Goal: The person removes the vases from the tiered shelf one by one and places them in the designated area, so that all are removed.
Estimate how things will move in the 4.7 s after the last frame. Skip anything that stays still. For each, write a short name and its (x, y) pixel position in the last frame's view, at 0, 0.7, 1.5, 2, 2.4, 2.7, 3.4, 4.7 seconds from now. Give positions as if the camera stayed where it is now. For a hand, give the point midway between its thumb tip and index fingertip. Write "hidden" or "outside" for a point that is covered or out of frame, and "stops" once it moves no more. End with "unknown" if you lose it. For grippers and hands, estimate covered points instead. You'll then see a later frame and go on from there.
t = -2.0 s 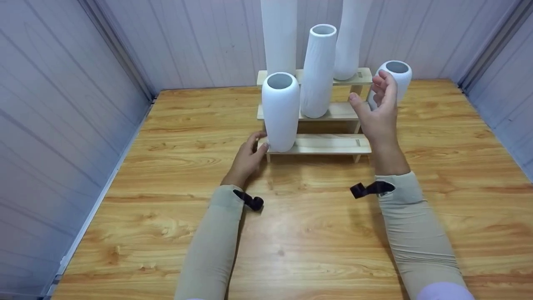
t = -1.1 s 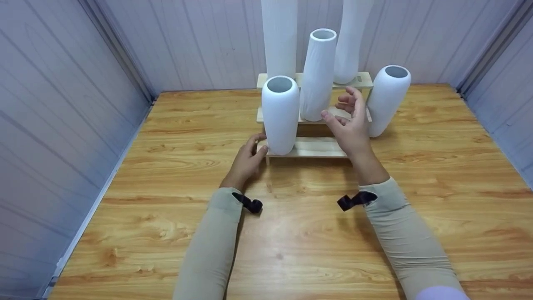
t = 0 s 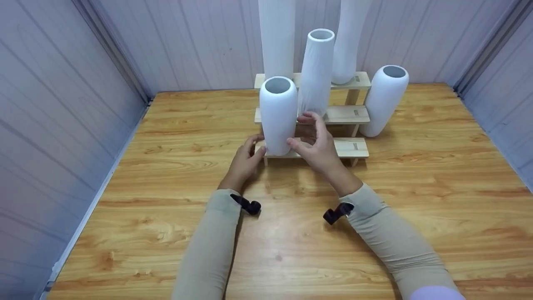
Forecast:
white rounded ceramic vase: (278, 116) (279, 116) (281, 119) (283, 122) (287, 125) (290, 126) (295, 125) (300, 123)
right hand: (294, 125) (281, 126) (278, 128) (280, 130) (282, 131) (286, 133) (293, 131) (299, 129)

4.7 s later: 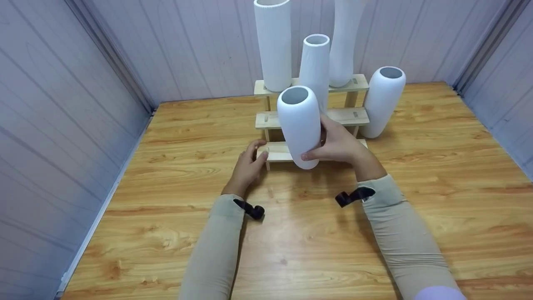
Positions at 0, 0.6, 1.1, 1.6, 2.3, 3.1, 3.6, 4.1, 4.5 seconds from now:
white rounded ceramic vase: (300, 127) (301, 126) (302, 127) (304, 126) (307, 125) (329, 113) (347, 105) (351, 104) (355, 104)
right hand: (299, 132) (302, 133) (303, 134) (305, 133) (307, 133) (324, 122) (340, 116) (344, 114) (348, 115)

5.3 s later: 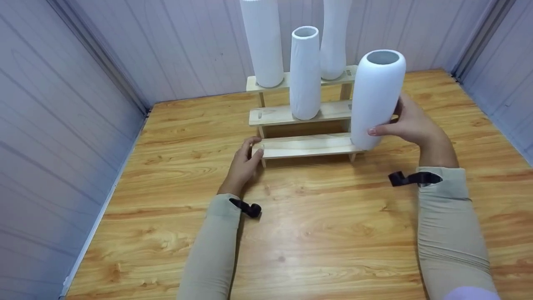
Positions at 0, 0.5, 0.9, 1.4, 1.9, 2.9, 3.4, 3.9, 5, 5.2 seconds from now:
white rounded ceramic vase: (376, 98) (400, 96) (406, 95) (405, 98) (401, 102) (400, 106) (399, 108) (401, 109) (406, 108) (407, 107)
right hand: (368, 109) (389, 106) (397, 104) (396, 106) (393, 107) unknown

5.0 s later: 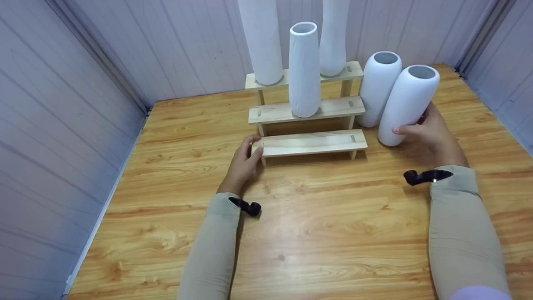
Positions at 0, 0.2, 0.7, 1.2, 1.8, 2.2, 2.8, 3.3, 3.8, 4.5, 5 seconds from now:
white rounded ceramic vase: (408, 104) (409, 103) (410, 102) (413, 101) (413, 99) (414, 99) (412, 99) (413, 98) stops
right hand: (399, 109) (399, 108) (401, 107) (404, 106) (404, 104) (403, 104) (404, 103) (404, 103) (406, 102) stops

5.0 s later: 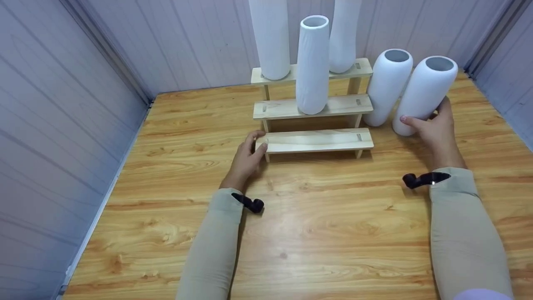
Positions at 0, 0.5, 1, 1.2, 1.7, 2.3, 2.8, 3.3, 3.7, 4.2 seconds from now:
right hand: (417, 100) (417, 99) (418, 95) (418, 96) (416, 97) (420, 93) (423, 89) (429, 83) (433, 58) (372, 61)

